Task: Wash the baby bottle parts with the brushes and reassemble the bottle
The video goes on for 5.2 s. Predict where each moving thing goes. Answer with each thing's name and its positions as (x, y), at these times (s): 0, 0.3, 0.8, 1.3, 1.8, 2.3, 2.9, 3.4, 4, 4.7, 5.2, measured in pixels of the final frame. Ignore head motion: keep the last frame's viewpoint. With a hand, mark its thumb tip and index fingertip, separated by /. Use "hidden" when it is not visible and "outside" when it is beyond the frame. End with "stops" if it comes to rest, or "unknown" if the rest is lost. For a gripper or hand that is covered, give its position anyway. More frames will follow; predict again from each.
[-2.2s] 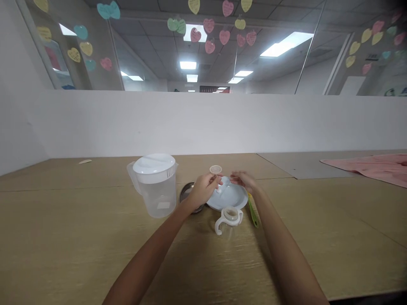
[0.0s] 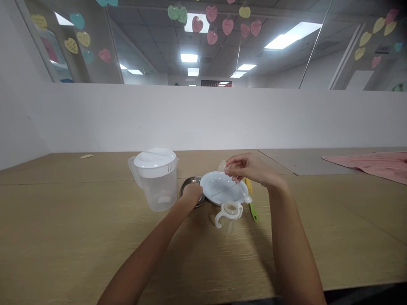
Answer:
silicone nipple with straw: (225, 168) (221, 180) (232, 207) (232, 207) (232, 207) (232, 207) (235, 200) (234, 199) (235, 203) stops
white screw collar ring: hidden hidden (203, 174) (213, 167) (251, 170) (245, 204) (234, 206) (232, 206) (232, 208) stops
left hand: (198, 196)/(198, 196) (204, 197)/(200, 194) (199, 177)/(201, 177) (208, 173)/(213, 178) (221, 197)/(226, 187) (230, 223)/(222, 198) (230, 227)/(227, 202) (231, 226)/(228, 203) (231, 226)/(229, 200) (234, 226)/(231, 203) (232, 222)/(230, 202)
right hand: (225, 173)/(225, 170) (222, 188)/(220, 187) (226, 198)/(219, 183) (211, 170)/(206, 169) (244, 165)/(244, 168) (235, 197)/(236, 197) (233, 199)/(232, 194) (244, 202)/(241, 194) (242, 215)/(237, 212) (242, 212)/(236, 210) (245, 209)/(243, 196)

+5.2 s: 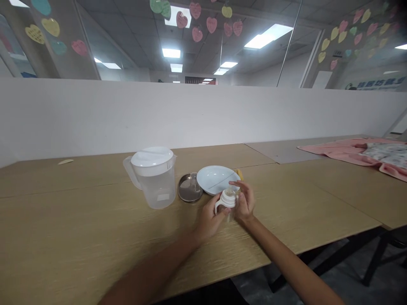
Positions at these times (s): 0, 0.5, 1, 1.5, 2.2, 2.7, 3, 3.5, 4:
left hand: (230, 208)/(226, 192) (228, 208)/(224, 192) (228, 208)/(224, 192) (228, 208)/(224, 192) (227, 208)/(224, 192) (227, 212)/(220, 192) (227, 211)/(219, 192) (214, 197)/(204, 177) unknown
right hand: (240, 195)/(237, 185) (237, 192)/(230, 182) (224, 198)/(222, 185) (222, 196)/(224, 192) (223, 197)/(225, 193) (222, 196)/(227, 187) (231, 194)/(229, 186) (231, 191)/(227, 188) (228, 191)/(224, 190)

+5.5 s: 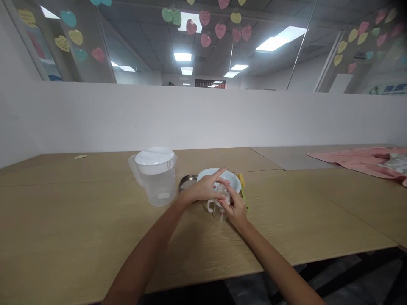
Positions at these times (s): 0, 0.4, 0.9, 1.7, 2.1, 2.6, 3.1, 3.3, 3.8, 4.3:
clear dome bottle cap: (221, 188) (223, 192) (222, 193) (224, 193) (223, 191) (224, 191) (252, 183) (234, 180) (224, 185) (213, 184)
left hand: (225, 198)/(229, 167) (219, 198)/(220, 183) (222, 209)/(216, 188) (224, 212)/(218, 188) (223, 212)/(217, 188) (221, 210)/(216, 189) (224, 210)/(220, 191) stops
right hand: (220, 199)/(224, 184) (222, 199)/(222, 185) (222, 200)/(223, 184) (223, 197)/(226, 185) (223, 197)/(227, 183) (223, 198)/(228, 184) (244, 189)/(261, 177) (238, 185)/(239, 174) (235, 193)/(224, 188) (236, 188)/(229, 181)

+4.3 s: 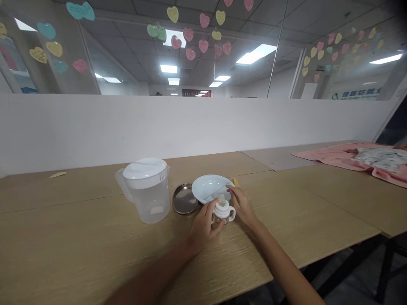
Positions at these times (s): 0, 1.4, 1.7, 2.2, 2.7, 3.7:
silicone nipple with straw: (222, 200) (224, 201) (229, 195) (244, 163) (233, 172) (228, 180)
white screw collar ring: (222, 207) (224, 206) (229, 197) (241, 165) (232, 176) (228, 185)
left hand: (222, 221)/(219, 201) (226, 224)/(214, 198) (226, 224)/(217, 199) (226, 225)/(219, 200) (225, 224)/(219, 200) (226, 182)/(228, 180)
right hand: (233, 194)/(226, 188) (219, 211)/(218, 200) (222, 201)/(224, 193) (238, 162)/(237, 165) (226, 174)/(228, 176) (220, 187)/(223, 178)

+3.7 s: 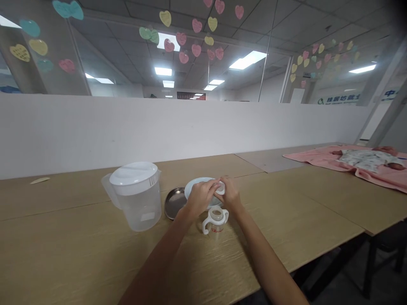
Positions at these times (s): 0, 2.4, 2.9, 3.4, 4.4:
silicone nipple with straw: (219, 185) (203, 195) stops
white screw collar ring: (220, 189) (214, 195) stops
clear pitcher with white lid: (137, 197) (156, 184) (163, 183) (174, 185) (179, 192)
left hand: (218, 186)/(221, 184) (155, 162)/(155, 159) (174, 169)/(172, 161) (156, 158)/(150, 153) (189, 176)/(195, 167)
right hand: (213, 191)/(215, 182) (241, 182)/(238, 184) (239, 180)/(236, 182) (218, 214)/(214, 205) (213, 219)/(212, 209)

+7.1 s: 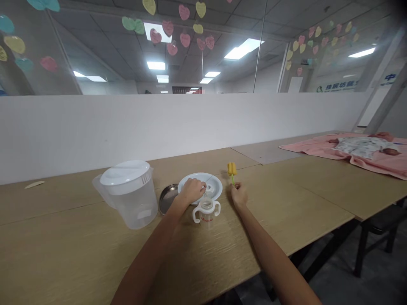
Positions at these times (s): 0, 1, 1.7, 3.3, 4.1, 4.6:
silicone nipple with straw: hidden hidden (188, 163) hidden (166, 193) (166, 193)
clear dome bottle cap: hidden hidden (197, 193) (197, 193) (202, 192) (196, 181)
yellow sponge brush with green handle: (233, 180) (236, 178) (195, 183) stops
left hand: (202, 189)/(206, 189) (204, 190)/(205, 189) (193, 166)/(195, 166) (183, 183)/(180, 183) (203, 198)/(204, 189) (196, 178)/(198, 179)
right hand: (232, 185)/(233, 186) (234, 183)/(235, 183) (221, 188)/(221, 189) (226, 186)/(224, 184) (228, 184)/(227, 181) (228, 185)/(227, 183)

